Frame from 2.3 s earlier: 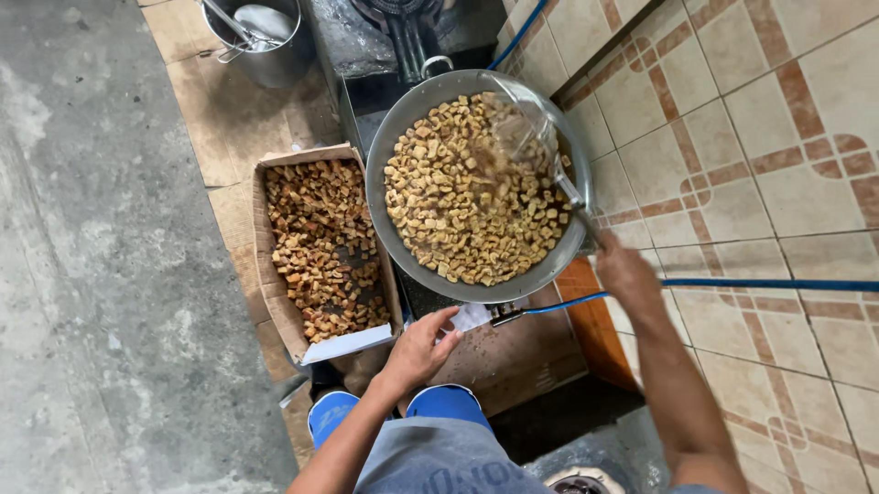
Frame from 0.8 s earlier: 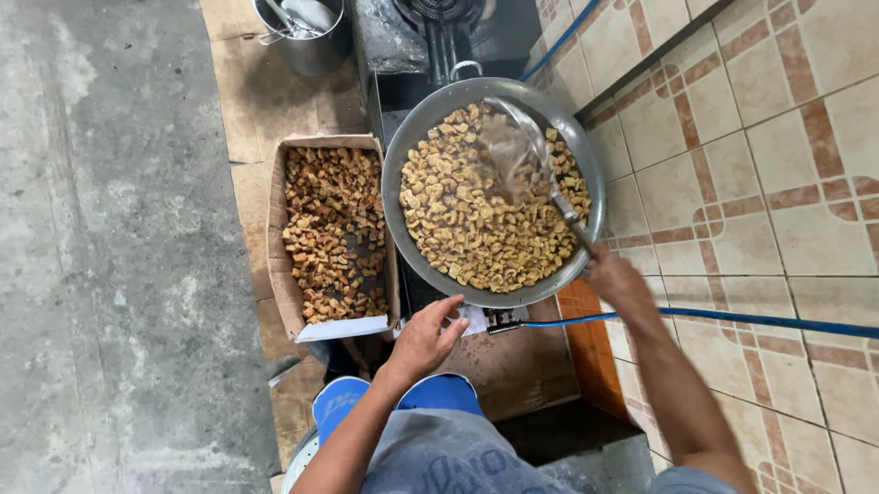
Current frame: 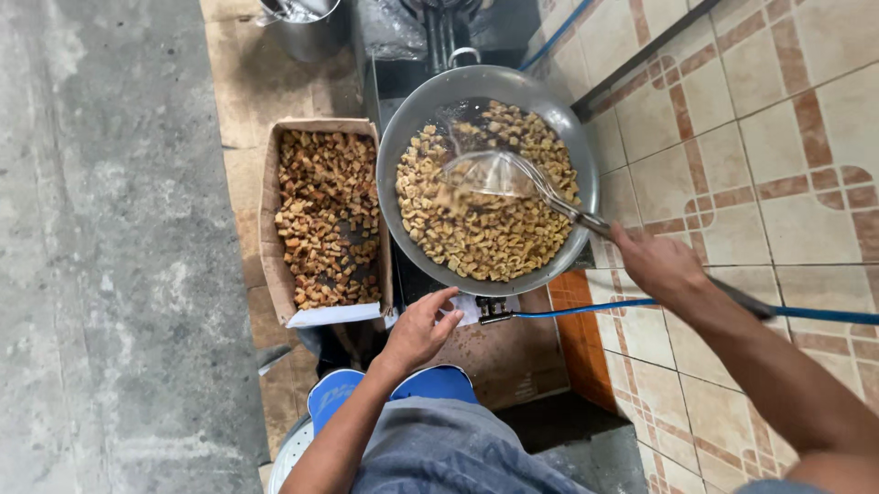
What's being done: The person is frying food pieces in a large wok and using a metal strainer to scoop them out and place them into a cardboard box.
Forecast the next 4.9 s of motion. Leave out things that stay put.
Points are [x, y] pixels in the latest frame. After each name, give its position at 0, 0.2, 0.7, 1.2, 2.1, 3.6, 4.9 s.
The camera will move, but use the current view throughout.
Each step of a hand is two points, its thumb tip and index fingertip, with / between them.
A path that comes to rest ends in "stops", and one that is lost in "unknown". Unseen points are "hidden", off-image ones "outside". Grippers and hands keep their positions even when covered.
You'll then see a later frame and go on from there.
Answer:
long-handled metal wire strainer: [529, 185] [551, 212] [529, 188] [588, 218] [494, 174] [498, 185] [449, 216]
left hand: [460, 315]/[454, 291] [458, 315]/[454, 291] [461, 317]/[461, 292] [431, 302]/[434, 280] [338, 232]/[353, 215] [300, 151]/[326, 146] [279, 85]/[308, 90]
right hand: [636, 246]/[618, 222] [639, 314]/[639, 289] [553, 283]/[562, 266] [530, 307]/[549, 302] [447, 257]/[457, 252] [412, 234]/[436, 243] [374, 199]/[377, 212]

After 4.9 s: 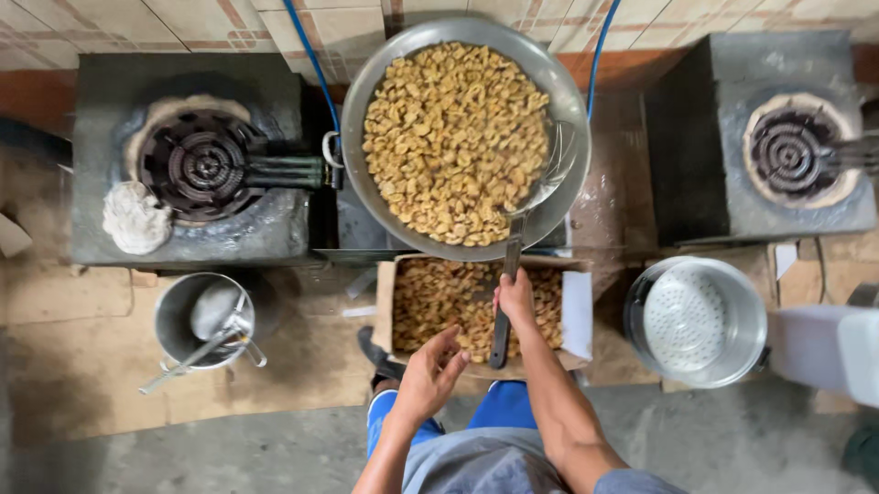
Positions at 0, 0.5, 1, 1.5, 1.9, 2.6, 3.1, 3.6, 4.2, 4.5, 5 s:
long-handled metal wire strainer: [529, 199] [495, 162] [497, 183] [543, 220] [460, 228] [436, 213] [486, 246] [438, 261] [433, 251] [438, 253] [454, 258]
left hand: [467, 355]/[456, 327] [380, 330]/[380, 299] [401, 339]/[400, 309] [369, 336]/[377, 309] [270, 295]/[291, 270] [287, 315]/[310, 293] [365, 360]/[370, 335] [372, 394]/[376, 355] [380, 380]/[385, 351] [408, 383]/[407, 355] [468, 404]/[463, 382]
right hand: [505, 274]/[511, 272] [488, 289]/[505, 273] [492, 277]/[501, 265] [477, 317]/[505, 304] [390, 276]/[400, 274] [368, 300]/[377, 291] [406, 335]/[407, 335] [391, 350]/[386, 352] [381, 364]/[391, 354] [404, 371]/[409, 360] [453, 373]/[474, 346]

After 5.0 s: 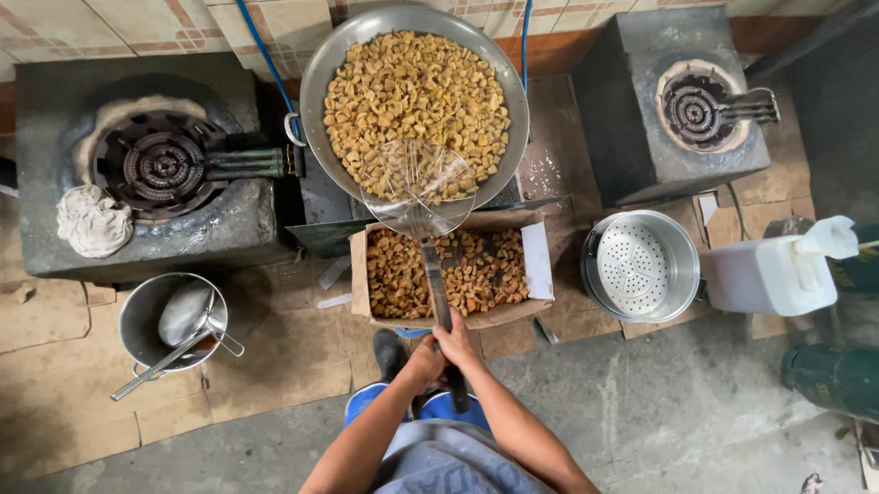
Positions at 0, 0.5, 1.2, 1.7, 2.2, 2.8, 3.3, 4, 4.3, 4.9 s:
long-handled metal wire strainer: [422, 220] [450, 219] [481, 210] [483, 214] [483, 214] [492, 210] [505, 209] [471, 211] [477, 210] [488, 215]
left hand: [452, 352]/[445, 336] [445, 312]/[442, 312] [492, 288]/[490, 274] [465, 297]/[460, 281] [455, 297]/[451, 283] [494, 290]/[488, 283] [504, 297]/[497, 286] [440, 286]/[438, 272] [436, 282]/[435, 269] [478, 285]/[473, 274]
right hand: [434, 325]/[450, 300] [483, 316]/[499, 294] [543, 290]/[545, 266] [531, 298]/[538, 277] [524, 308]/[533, 287] [548, 299]/[553, 277] [564, 297]/[567, 275] [514, 308]/[524, 289] [513, 312]/[524, 292] [536, 305]/[543, 285]

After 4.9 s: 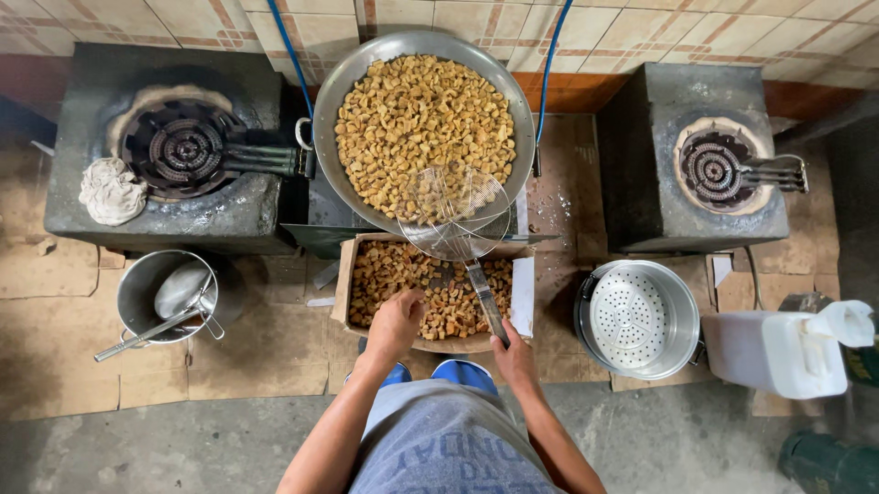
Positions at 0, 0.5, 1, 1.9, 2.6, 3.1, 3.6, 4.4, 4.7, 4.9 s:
long-handled metal wire strainer: [460, 237] [473, 233] [472, 230] [476, 156] [424, 128] [411, 132] [402, 153] [418, 180] [439, 198] [449, 194]
left hand: [423, 304]/[421, 293] [448, 307]/[445, 295] [451, 307]/[449, 294] [380, 264]/[379, 254] [356, 253]/[356, 239] [350, 240]/[350, 226] [346, 240]/[348, 226] [350, 261]/[349, 249] [377, 266]/[375, 255] [401, 275]/[398, 264]
right hand: [493, 335]/[505, 317] [513, 333]/[522, 314] [512, 327]/[522, 308] [495, 228]/[505, 222] [461, 197]/[469, 189] [457, 208]/[464, 196] [449, 217]/[457, 206] [463, 242]/[470, 227] [486, 262]/[490, 245] [510, 261]/[511, 242]

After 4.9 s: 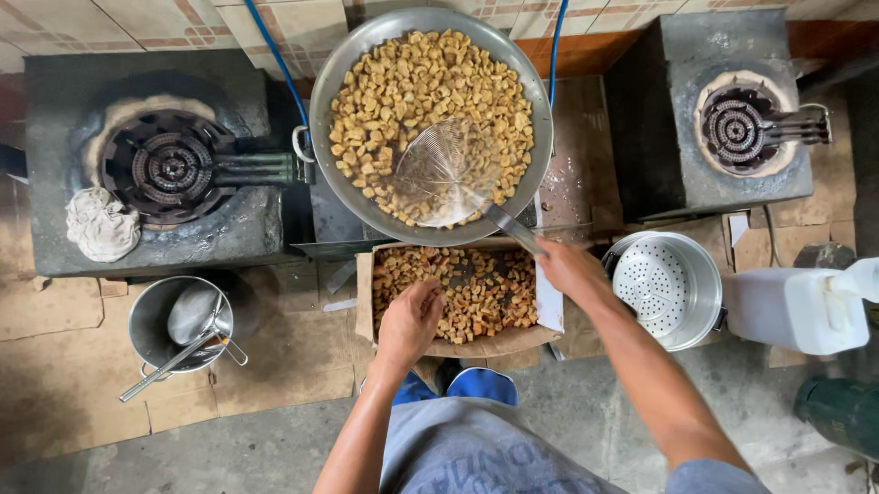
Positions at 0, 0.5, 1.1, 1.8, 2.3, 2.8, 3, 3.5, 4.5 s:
long-handled metal wire strainer: [470, 193] [505, 189] [507, 164] [454, 110] [429, 128] [430, 174] [427, 169] [445, 188] [505, 138]
left hand: [441, 299]/[435, 286] [458, 288]/[454, 272] [435, 270]/[432, 254] [371, 260]/[372, 244] [366, 267]/[366, 250] [380, 273]/[378, 256] [405, 284]/[401, 268] [452, 303]/[446, 284] [446, 296]/[443, 278]
right hand: [542, 261]/[540, 239] [560, 278]/[564, 261] [535, 239]/[542, 229] [473, 185]/[483, 177] [468, 211]/[476, 200] [490, 252]/[494, 232] [481, 238]/[485, 222] [530, 248]/[528, 228] [542, 220]/[550, 209]

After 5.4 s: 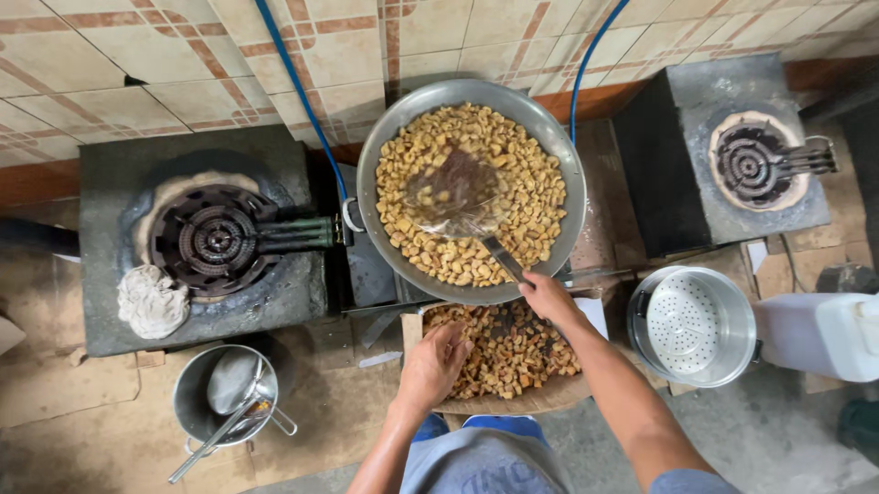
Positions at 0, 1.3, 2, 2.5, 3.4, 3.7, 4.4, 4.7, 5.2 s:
long-handled metal wire strainer: [471, 220] [533, 246] [551, 185] [560, 218] [512, 220] [556, 193] [521, 168] [539, 193] [511, 177]
left hand: [467, 344]/[461, 325] [553, 369]/[542, 351] [529, 370]/[520, 351] [517, 384]/[505, 364] [516, 378]/[507, 360] [507, 372]/[498, 352] [525, 363]/[514, 341] stops
right hand: [521, 287]/[524, 273] [599, 302]/[597, 277] [597, 307]/[603, 286] [561, 287]/[568, 282] [550, 302]/[548, 300] [607, 271]/[609, 253] [599, 221]/[596, 210] [634, 270]/[631, 244] [577, 251]/[576, 238]

